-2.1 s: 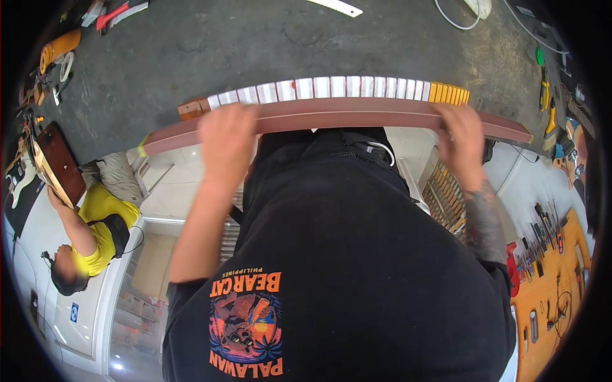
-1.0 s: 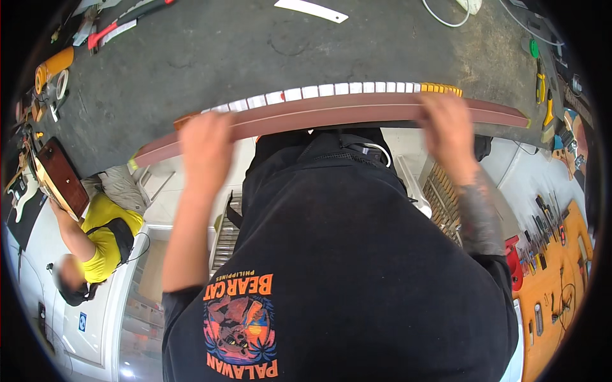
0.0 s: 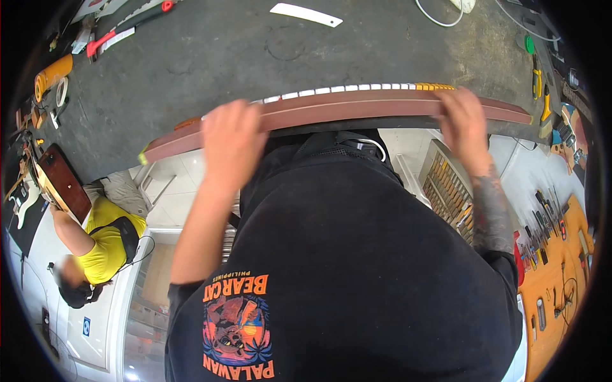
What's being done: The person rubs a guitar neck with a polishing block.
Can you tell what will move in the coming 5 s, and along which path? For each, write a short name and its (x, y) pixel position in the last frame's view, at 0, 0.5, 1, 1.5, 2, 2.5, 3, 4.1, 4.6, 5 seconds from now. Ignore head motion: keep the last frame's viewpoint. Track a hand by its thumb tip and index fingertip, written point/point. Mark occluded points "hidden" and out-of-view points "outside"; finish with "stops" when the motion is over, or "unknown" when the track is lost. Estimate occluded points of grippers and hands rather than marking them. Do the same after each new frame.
long reddish-brown sanding block: (354, 105) (365, 102) (362, 100) (382, 98) (355, 101) (329, 108) (308, 119) (277, 130) (264, 133) (314, 117)
left hand: (255, 132)/(259, 105) (266, 131)/(270, 104) (263, 127)/(267, 98) (282, 125)/(288, 99) (264, 130)/(266, 103) (231, 137)/(232, 112) (221, 146)/(218, 123) (193, 155)/(191, 133) (188, 158)/(185, 142) (230, 140)/(226, 120)
right hand: (444, 112)/(439, 93) (447, 110)/(439, 90) (450, 107)/(441, 88) (460, 106)/(453, 84) (448, 109)/(440, 89) (418, 110)/(412, 93) (402, 123)/(394, 103) (370, 134)/(359, 113) (362, 134)/(345, 114) (403, 122)/(394, 102)

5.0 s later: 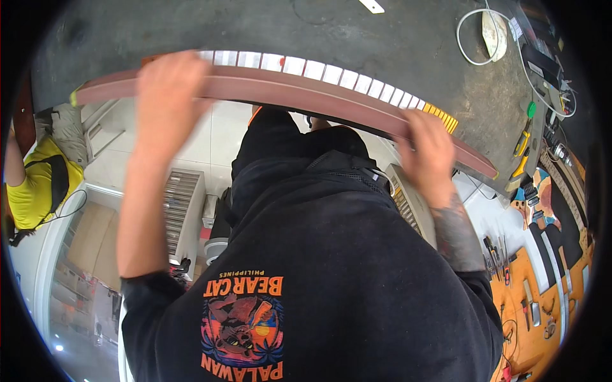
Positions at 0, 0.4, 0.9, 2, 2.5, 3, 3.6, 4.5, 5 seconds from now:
long reddish-brown sanding block: (308, 95) (371, 104) (361, 98) (358, 97) (324, 89) (294, 83) (337, 98) (240, 91) (266, 92)
left hand: (198, 95)/(204, 67) (285, 97)/(290, 80) (268, 102)/(278, 70) (251, 99)/(255, 72) (207, 94)/(215, 63) (182, 89)/(186, 63) (227, 101)/(234, 73) (141, 100)/(140, 75) (160, 98)/(163, 70)
right hand: (398, 134)/(400, 110) (448, 147)/(448, 123) (442, 139)/(444, 114) (435, 136)/(439, 109) (412, 124)/(410, 101) (386, 116)/(385, 90) (421, 137)/(420, 110) (314, 114)/(313, 86) (352, 121)/(349, 98)

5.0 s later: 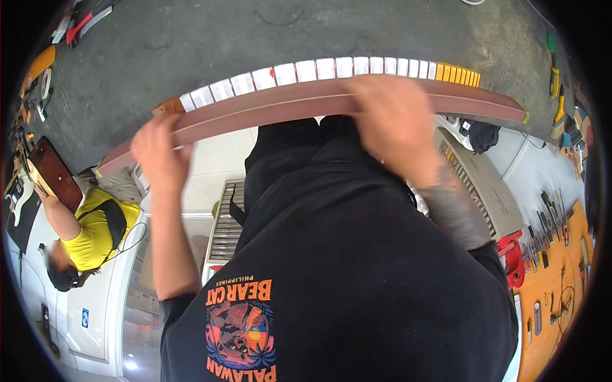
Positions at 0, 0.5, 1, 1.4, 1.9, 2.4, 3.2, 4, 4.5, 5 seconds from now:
long reddish-brown sanding block: (274, 105) (299, 94) (340, 86) (366, 81) (344, 86) (322, 82) (296, 85) (274, 96) (259, 105) (256, 111)
left hand: (185, 137)/(176, 115) (207, 124)/(199, 100) (240, 122)/(236, 92) (258, 114)/(256, 82) (236, 122)/(231, 92) (224, 120)/(219, 92) (209, 119)/(203, 92) (198, 126)/(191, 106) (183, 136)/(175, 116) (185, 140)/(179, 118)
right hand: (366, 106)/(353, 86) (402, 99)/(385, 73) (434, 92)/(423, 68) (454, 93)/(445, 67) (437, 95)/(425, 70) (422, 89)/(408, 62) (397, 88)/(385, 65) (366, 97)/(361, 74) (348, 103)/(337, 83) (351, 109)/(334, 89)

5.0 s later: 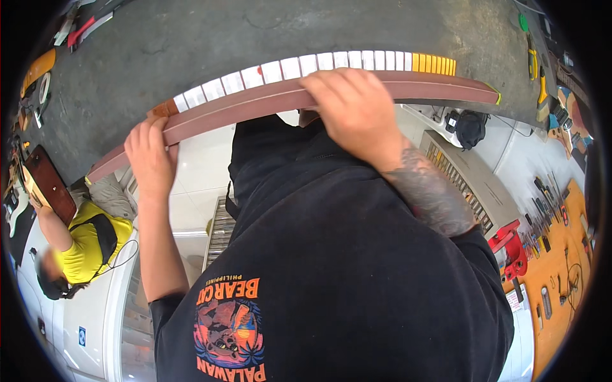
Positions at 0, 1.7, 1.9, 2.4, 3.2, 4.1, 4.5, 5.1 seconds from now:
long reddish-brown sanding block: (245, 105) (271, 102) (332, 88) (343, 85) (224, 91) (319, 73) (311, 83) (337, 84)
left hand: (175, 138)/(171, 114) (198, 135)/(196, 112) (253, 119)/(249, 96) (257, 113)/(256, 91) (158, 128)/(153, 104) (243, 95)/(239, 83) (231, 110)/(230, 89) (256, 104)/(257, 94)
right hand: (334, 98)/(318, 79) (365, 98)/(345, 76) (420, 92)/(403, 68) (426, 92)/(411, 67) (308, 83)/(295, 63) (411, 79)/(403, 58) (400, 89)/(393, 68) (425, 94)/(412, 70)

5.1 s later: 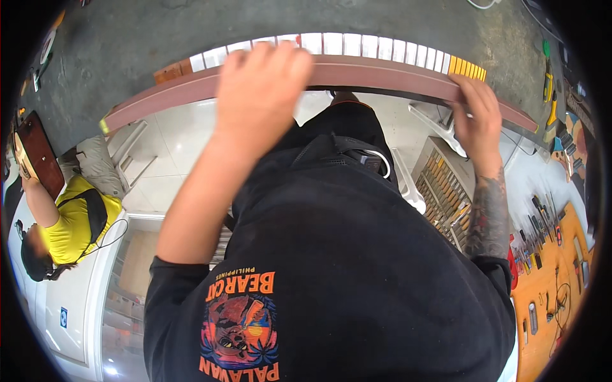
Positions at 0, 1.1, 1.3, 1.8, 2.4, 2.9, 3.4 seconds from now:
long reddish-brown sanding block: (381, 74) (380, 78) (351, 77) (381, 81) (338, 75) (363, 78) (392, 79)
left hand: (288, 77)/(294, 66) (286, 87)/(293, 66) (250, 94)/(256, 70) (284, 96)/(293, 70) (231, 94)/(241, 67) (260, 96)/(269, 69) (294, 95)/(305, 68)
right hand: (458, 102)/(453, 76) (455, 103)/(451, 79) (434, 98)/(426, 74) (460, 104)/(450, 81) (422, 95)/(414, 73) (440, 99)/(434, 74) (462, 101)/(454, 74)

